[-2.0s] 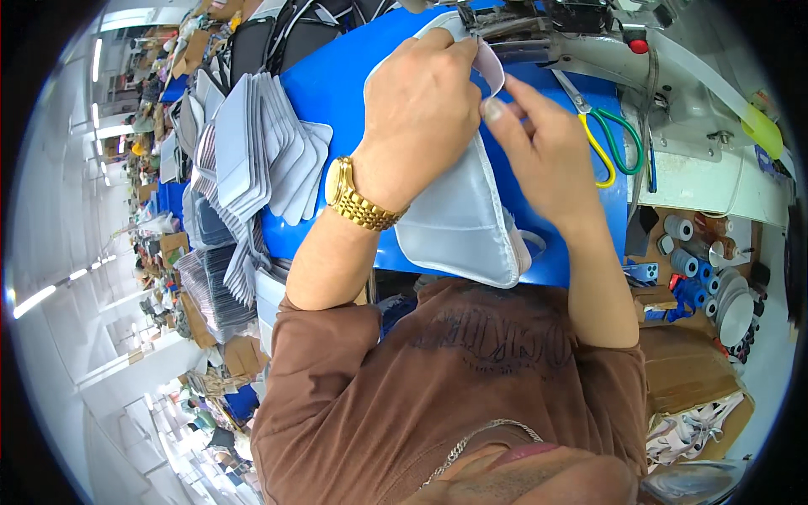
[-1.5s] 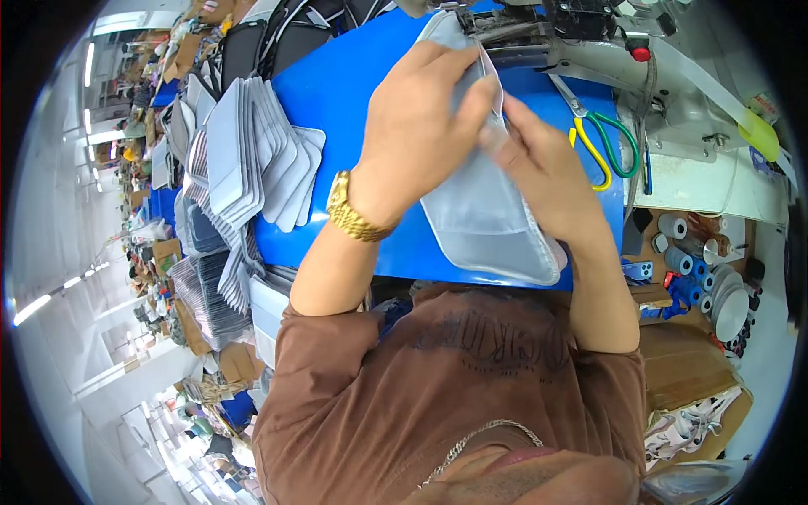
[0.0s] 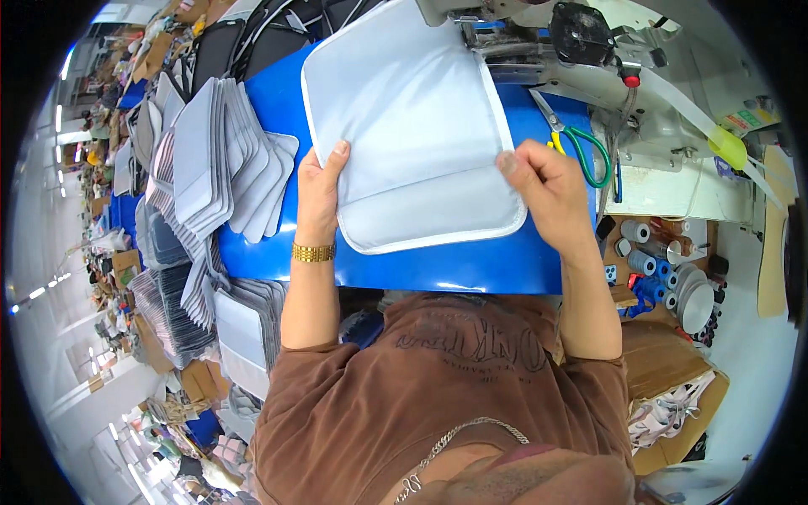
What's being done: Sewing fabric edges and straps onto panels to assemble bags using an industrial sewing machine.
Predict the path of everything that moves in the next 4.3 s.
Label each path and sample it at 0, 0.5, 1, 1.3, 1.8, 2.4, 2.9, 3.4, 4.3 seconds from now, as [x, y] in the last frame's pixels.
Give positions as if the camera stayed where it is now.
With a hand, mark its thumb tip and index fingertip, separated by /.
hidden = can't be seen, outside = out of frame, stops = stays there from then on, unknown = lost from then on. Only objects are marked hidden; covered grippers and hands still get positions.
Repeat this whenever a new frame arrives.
light grey fabric bag body with bound edges: [407, 133] [391, 86] [425, 73] [415, 72] [416, 63] [380, 82] [374, 211] [409, 187] [368, 336]
pale pink and blue fabric panel: [241, 341] [241, 341] [241, 341] [241, 341] [241, 341] [241, 341] [241, 341] [242, 358] [355, 319]
left hand: [346, 142]/[350, 134] [331, 82]/[335, 77] [387, 139]/[374, 114] [432, 171]/[414, 138] [466, 134]/[452, 82] [419, 123]/[442, 89] [444, 273]/[454, 236] [271, 365]/[250, 358] [348, 283]/[348, 262]
right hand: [500, 158]/[511, 180] [506, 106]/[506, 128] unknown

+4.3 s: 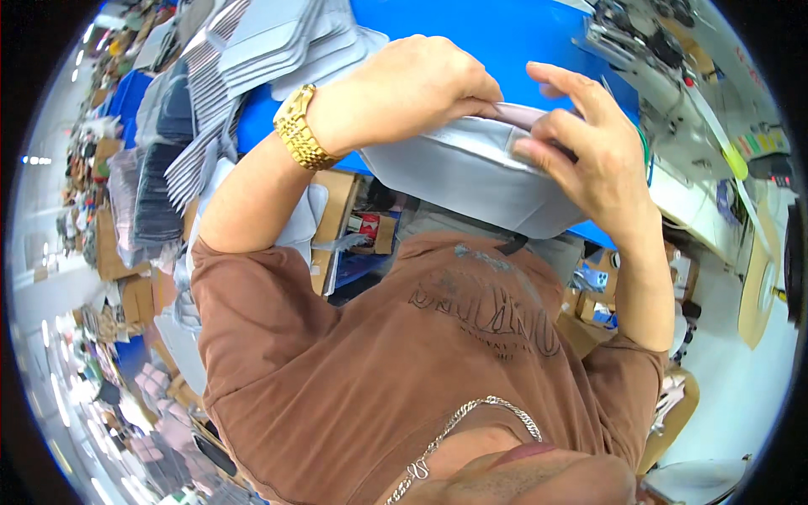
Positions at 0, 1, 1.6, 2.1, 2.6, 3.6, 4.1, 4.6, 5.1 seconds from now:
light grey fabric bag body with bound edges: [473, 174] [517, 174] [538, 113] [554, 84] [553, 71] [553, 9] [557, 5] [549, 4] [538, 2]
pale pink and blue fabric panel: [515, 116] [584, 154] [617, 161] [626, 128] [609, 125] [590, 50] [595, 46] [593, 50] [587, 44]
left hand: [478, 112]/[483, 98] [517, 118]/[515, 108] [564, 39]/[556, 35] [570, 16]/[576, 16] [587, 7]/[605, 7] [564, 56]/[561, 43] [572, 56]/[586, 34] [568, 55]/[589, 47] [585, 48]/[596, 43]
right hand: [526, 143]/[552, 134] [560, 154]/[574, 146] [578, 84]/[570, 69] [596, 64]/[588, 55] [597, 53]/[590, 46] [590, 59]/[586, 74] [577, 53]/[584, 84] [560, 49]/[546, 72] [561, 47]/[539, 63]

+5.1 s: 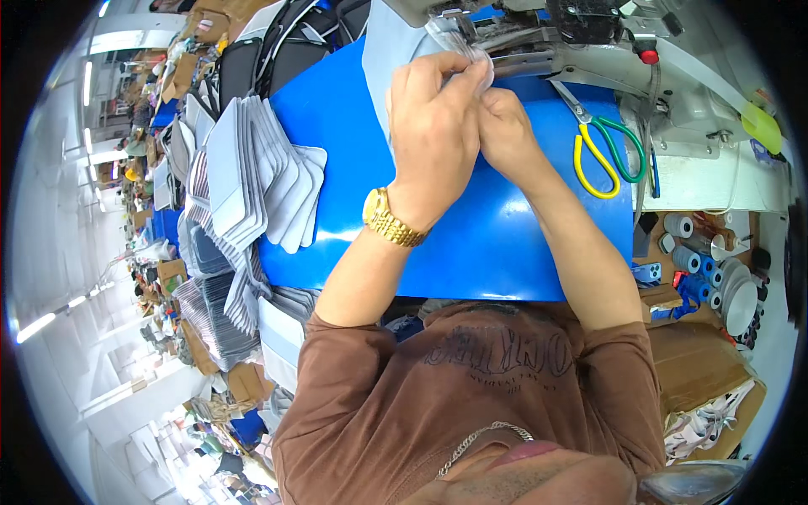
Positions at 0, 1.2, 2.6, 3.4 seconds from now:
light grey fabric bag body with bound edges: [394, 57] [425, 123] [376, 84] [382, 64]
pale pink and blue fabric panel: [484, 69] [506, 141] [485, 75] [483, 65]
left hand: [478, 86]/[486, 68] [510, 198]/[499, 173] [444, 110]/[473, 69] [459, 93]/[484, 66]
right hand: [460, 92]/[452, 123] [504, 193]/[503, 210] [461, 90]/[473, 120] [459, 87]/[444, 115]

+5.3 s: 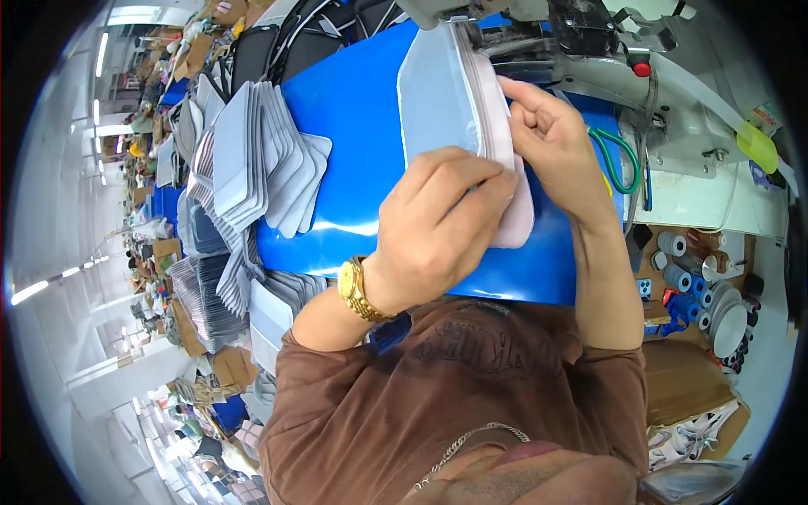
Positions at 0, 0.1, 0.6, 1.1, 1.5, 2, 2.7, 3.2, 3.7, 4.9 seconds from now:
light grey fabric bag body with bound edges: [439, 111] [439, 91] [428, 41] [416, 49] [394, 46] [414, 40] [413, 52] [377, 80] [411, 111] [410, 55]
pale pink and blue fabric panel: [508, 170] [507, 148] [489, 128] [489, 87] [476, 85] [487, 88] [494, 85] [499, 113] [503, 145] [481, 91]
left hand: [490, 198]/[511, 180] [488, 171]/[508, 156] [481, 95]/[495, 77] [443, 108]/[432, 90] [434, 95]/[460, 52] [451, 107]/[472, 67] [464, 120]/[486, 90] [482, 76]/[485, 59] [501, 173]/[497, 135] [458, 90]/[445, 81]
right hand: [500, 120]/[488, 83] [500, 114]/[486, 78] [492, 97]/[479, 83] [460, 125]/[453, 100] [467, 97]/[469, 120] [454, 103]/[434, 128] [461, 103]/[442, 130] [470, 88]/[455, 113] [503, 190]/[511, 204] [483, 92]/[483, 117]

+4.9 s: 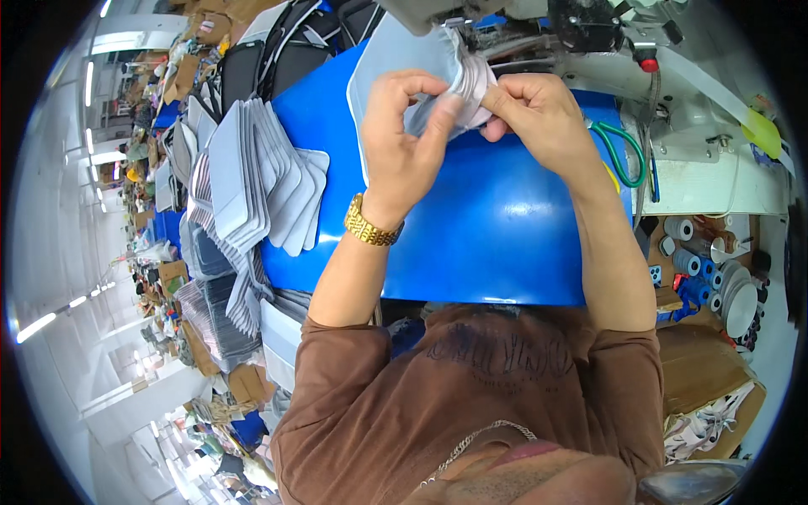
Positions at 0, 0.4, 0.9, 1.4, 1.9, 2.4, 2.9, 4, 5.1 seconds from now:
light grey fabric bag body with bound edges: [401, 63] [376, 94] [393, 77] [369, 116] [481, 208] [479, 198] [481, 170] [461, 125] [422, 78]
pale pink and blue fabric panel: [480, 95] [488, 92] [491, 88] [515, 156] [534, 228] [535, 223] [538, 183] [517, 124] hidden
left hand: [456, 96]/[441, 88] [482, 112]/[473, 77] [464, 135]/[483, 101] [478, 75]/[479, 62] [465, 81]/[431, 31] [462, 59]/[439, 31] [450, 36]/[441, 23] [456, 53]/[449, 76] [488, 70]/[472, 93]
right hand: [482, 96]/[483, 121] [465, 119]/[446, 139] [456, 110]/[437, 136] [464, 90]/[447, 118] [496, 88]/[511, 109] [482, 98]/[508, 121] [640, 66]/[621, 68] [503, 108]/[498, 82] unknown

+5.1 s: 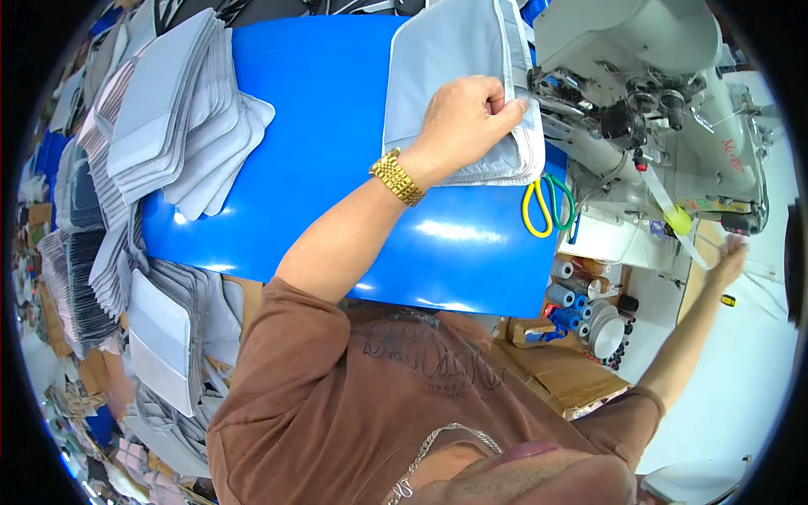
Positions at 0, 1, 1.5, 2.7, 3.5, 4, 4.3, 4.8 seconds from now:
light grey fabric bag body with bound edges: [457, 82] [418, 79] [268, 115] hidden hidden hidden hidden hidden
pink fabric zipper strip with strap: hidden hidden hidden hidden [567, 424] [613, 443] [665, 449] [533, 398]
left hand: [523, 109]/[491, 117] [477, 114]/[456, 121] [202, 178]/[208, 195] [444, 145]/[439, 115] [440, 135]/[430, 107] [437, 132]/[428, 108] [455, 160]/[456, 141] [550, 431]/[602, 371]
right hand: [744, 245]/[739, 235] [757, 229]/[751, 215] [587, 246]/[585, 232] [510, 254]/[511, 241] [575, 418]/[576, 417] [652, 453]/[659, 447] [699, 470]/[710, 467] [647, 361]/[599, 278]

